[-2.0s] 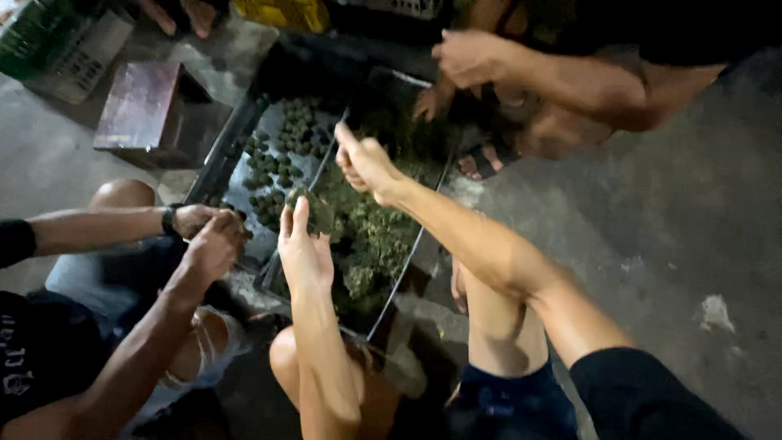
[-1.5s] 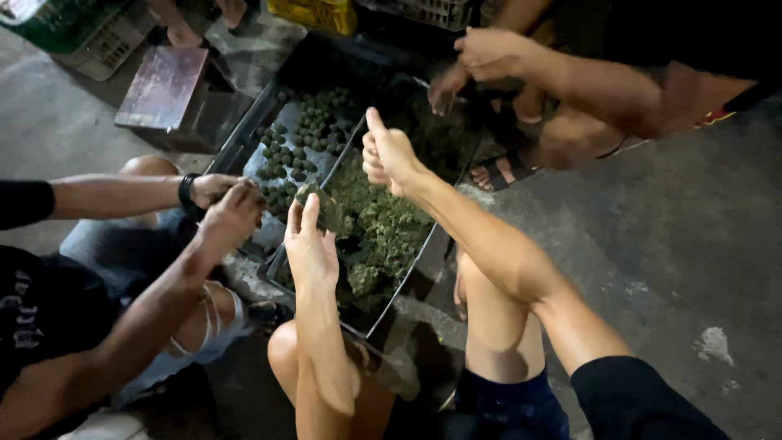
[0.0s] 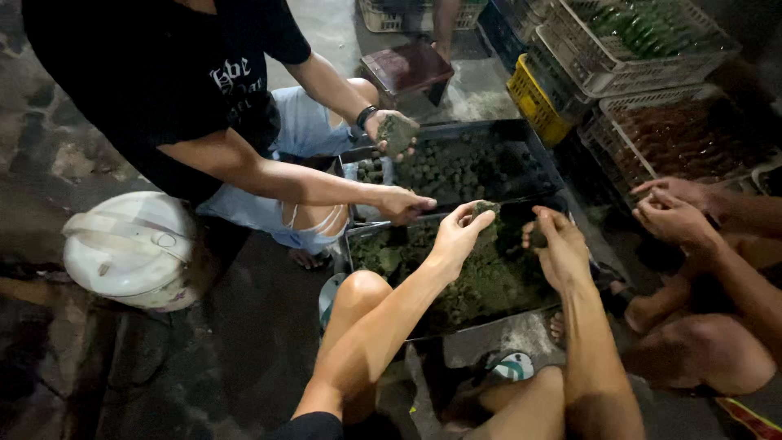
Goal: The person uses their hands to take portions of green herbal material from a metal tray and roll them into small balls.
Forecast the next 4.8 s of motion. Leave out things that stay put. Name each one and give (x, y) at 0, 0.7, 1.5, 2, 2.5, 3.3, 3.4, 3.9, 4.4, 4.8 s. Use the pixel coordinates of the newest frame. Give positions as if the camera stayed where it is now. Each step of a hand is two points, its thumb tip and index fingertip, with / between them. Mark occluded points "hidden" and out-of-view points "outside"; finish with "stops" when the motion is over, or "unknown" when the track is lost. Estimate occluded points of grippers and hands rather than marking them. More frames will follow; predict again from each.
green herbal lump: (484, 208) (469, 209) (472, 211) (474, 214) (476, 212) (478, 214) (479, 214) (480, 215) (483, 220) (468, 218)
small green herbal ball: (539, 235) (537, 235) (535, 236) (544, 246) (539, 247) (532, 248) (530, 254) (523, 256) (525, 267) hidden
left hand: (490, 214)/(489, 203) (476, 213)/(473, 201) (478, 217)/(476, 207) (479, 219)/(479, 208) (481, 220)/(480, 208) (481, 222)/(480, 210) (481, 222)/(480, 211) (482, 224)/(481, 212) (486, 227)/(485, 216) (469, 225)/(470, 213)
right hand: (553, 208)/(536, 209) (557, 208)/(531, 219) (547, 208)/(528, 219) (561, 212)/(539, 227) (571, 214)/(545, 233) (541, 220)/(525, 235) (543, 220)/(523, 240) (529, 224)/(515, 241) (532, 239)/(516, 256) (487, 302)/(488, 299)

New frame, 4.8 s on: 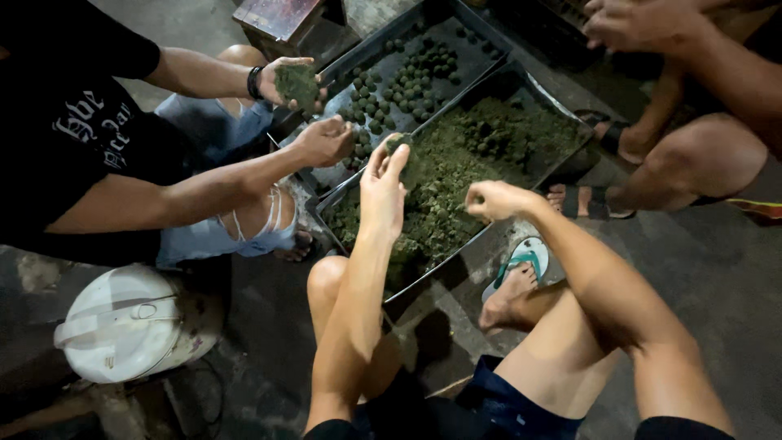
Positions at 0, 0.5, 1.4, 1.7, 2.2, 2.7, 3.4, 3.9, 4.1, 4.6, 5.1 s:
green herbal lump: (398, 144) (379, 141) (420, 156) (420, 154) (422, 152) (417, 153) (415, 155) (410, 146) (408, 148) (414, 145) (397, 151)
small green herbal ball: hidden hidden hidden hidden hidden (445, 138) (487, 149) (459, 146) (460, 138) (467, 149) (474, 158)
left hand: (402, 152)/(399, 138) (380, 153)/(379, 133) (430, 170)/(409, 135) (431, 166)/(415, 135) (431, 163)/(414, 135) (430, 160)/(415, 135) (430, 161)/(413, 137) (423, 155)/(409, 134) (425, 152)/(411, 131) (421, 153)/(408, 133) (409, 156)/(391, 135)
right hand: (469, 208)/(470, 204) (472, 117)/(472, 105) (434, 159)/(421, 135) (435, 156)/(426, 137) (437, 154)/(430, 134) (450, 140)/(438, 126) (487, 115)/(482, 143) (464, 112)/(447, 129) (465, 101)/(449, 125) (437, 125)/(428, 127) (467, 138)/(456, 144)

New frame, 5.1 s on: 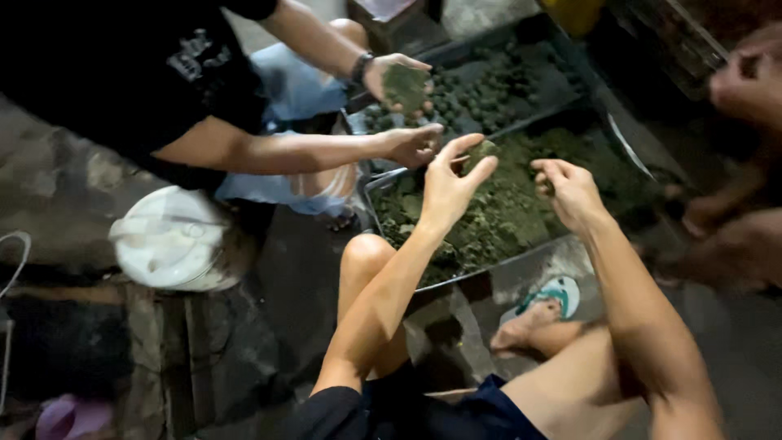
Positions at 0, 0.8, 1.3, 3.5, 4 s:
left hand: (492, 161)/(479, 137) (508, 162)/(495, 138) (506, 169)/(492, 145) (443, 250)/(429, 225) (427, 238)/(408, 217)
right hand: (546, 162)/(532, 166) (548, 140)/(527, 146) (546, 141)/(531, 151) (544, 187)/(529, 194) unknown

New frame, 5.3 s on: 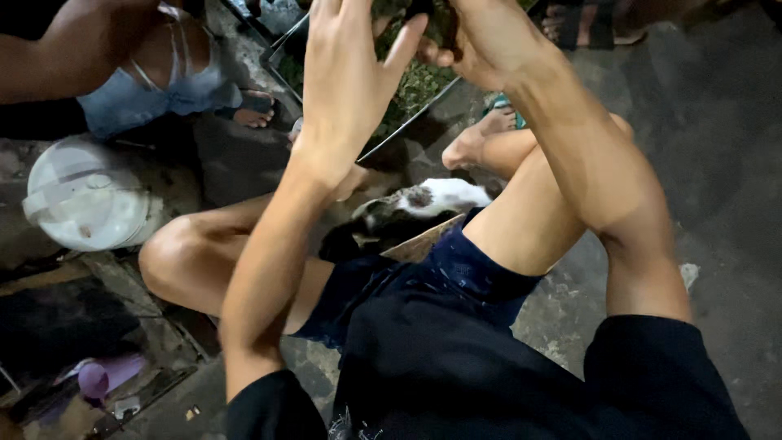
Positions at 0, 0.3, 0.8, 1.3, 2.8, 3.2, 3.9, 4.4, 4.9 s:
green herbal lump: hidden outside (413, 6) outside outside outside outside outside outside
small green herbal ball: hidden (466, 6) hidden hidden hidden hidden (434, 22) outside outside
white and tabby cat: (428, 199) (428, 199) (443, 209) (455, 208) (748, 33) stops
right hand: outside/(409, 2) outside outside outside outside outside outside/(423, 16) outside outside

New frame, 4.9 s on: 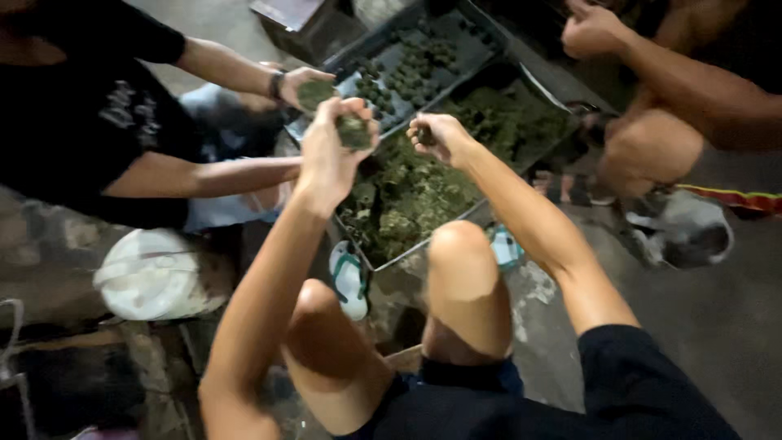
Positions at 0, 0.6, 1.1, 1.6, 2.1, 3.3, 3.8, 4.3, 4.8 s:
green herbal lump: (353, 131) (389, 141) (399, 163) (383, 148) (368, 161) (388, 184) (394, 170) (380, 175) (387, 170)
small green herbal ball: (424, 136) (427, 121) (423, 122) (420, 123) (394, 124) hidden (436, 150) (433, 146) (427, 136)
left hand: (332, 97)/(354, 103) (374, 116)/(389, 115) (379, 146)/(389, 155) (362, 132)/(381, 126) (341, 133)/(361, 150) (364, 157)/(382, 173) (381, 152)/(395, 151) (368, 150)/(376, 167) (376, 155)/(386, 153)
right hand: (423, 106)/(422, 125) (429, 85)/(426, 110) (417, 78)/(418, 109) (409, 85)/(404, 114) (379, 102)/(381, 120) (426, 115)/(436, 145) (430, 114)/(427, 146) (428, 117)/(428, 144) (414, 120)/(415, 142)

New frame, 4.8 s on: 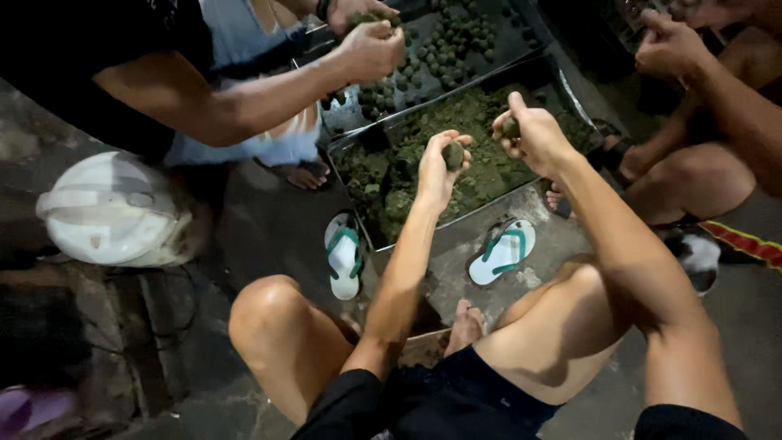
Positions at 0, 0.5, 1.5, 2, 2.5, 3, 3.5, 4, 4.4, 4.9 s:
green herbal lump: (453, 155) (426, 144) (453, 131) (464, 133) (465, 131) (462, 138) stops
small green herbal ball: hidden hidden hidden hidden hidden hidden (494, 114) (504, 125) (512, 133) (512, 129)
left hand: (446, 135)/(457, 136) (419, 133)/(422, 126) (462, 118)/(468, 116) (451, 118)/(466, 120) (455, 121)/(466, 119) (457, 121)/(470, 121) (452, 126)/(466, 128) stops
right hand: (502, 107)/(493, 131) (502, 113)/(506, 106) (474, 139)/(471, 112) (473, 130)/(470, 112) (474, 138)/(467, 110) (474, 142)/(469, 115) (483, 120)/(486, 105) (531, 75)/(539, 117) (508, 99)/(497, 127) (519, 90)/(507, 122)

